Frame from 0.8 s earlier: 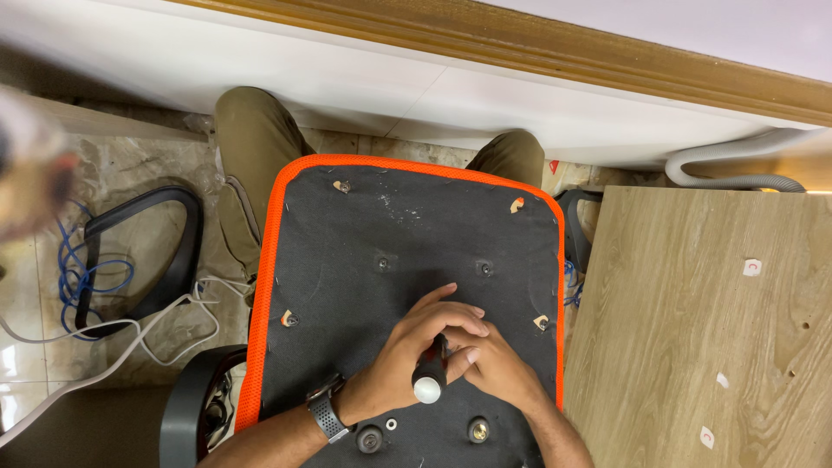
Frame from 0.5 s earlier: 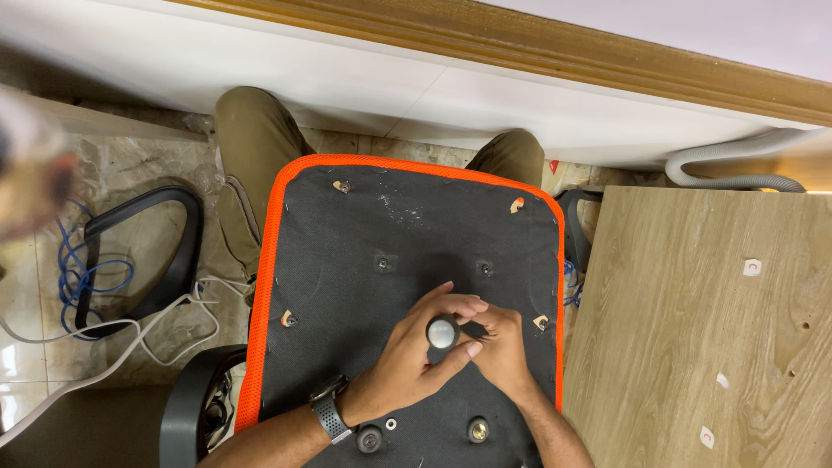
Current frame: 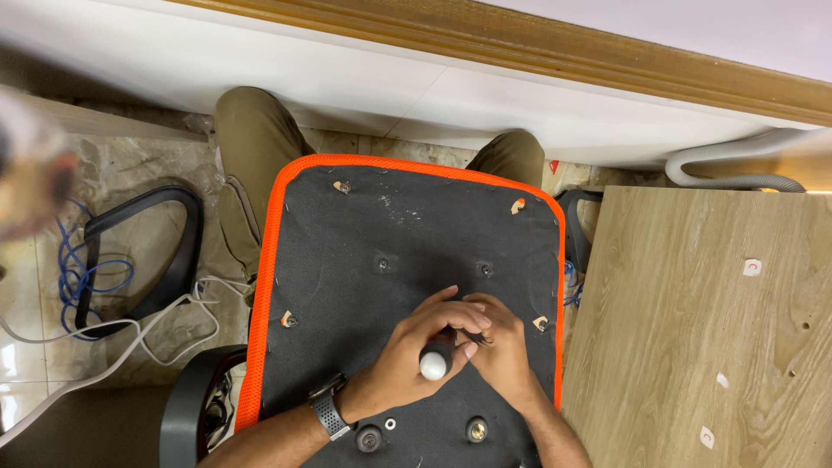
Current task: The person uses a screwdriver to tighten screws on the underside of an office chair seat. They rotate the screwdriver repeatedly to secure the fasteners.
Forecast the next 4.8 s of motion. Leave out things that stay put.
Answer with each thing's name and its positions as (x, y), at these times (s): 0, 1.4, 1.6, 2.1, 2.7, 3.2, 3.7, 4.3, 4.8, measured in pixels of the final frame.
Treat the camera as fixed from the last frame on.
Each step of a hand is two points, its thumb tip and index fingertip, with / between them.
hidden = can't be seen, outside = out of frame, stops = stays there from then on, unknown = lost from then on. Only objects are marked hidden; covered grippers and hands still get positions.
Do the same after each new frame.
black-handled screwdriver with silver cap: (439, 352) (433, 322) (434, 324) (428, 351) (430, 338) (427, 347) (426, 356) (421, 340) (428, 351)
left hand: (476, 350)/(479, 328) (467, 329)/(468, 314) (464, 329)/(470, 317) (472, 342)/(470, 321) (466, 338)/(462, 325) (472, 343)/(464, 328) (475, 347)/(470, 329) (468, 333)/(460, 321) (478, 344)/(470, 324)
right hand: (454, 323)/(454, 313) (455, 327)/(453, 313) (460, 339)/(450, 329) (461, 347)/(445, 335) (456, 338)/(445, 319) (459, 339)/(447, 319) (455, 336)/(449, 322) (457, 338)/(444, 317) (464, 350)/(446, 332)

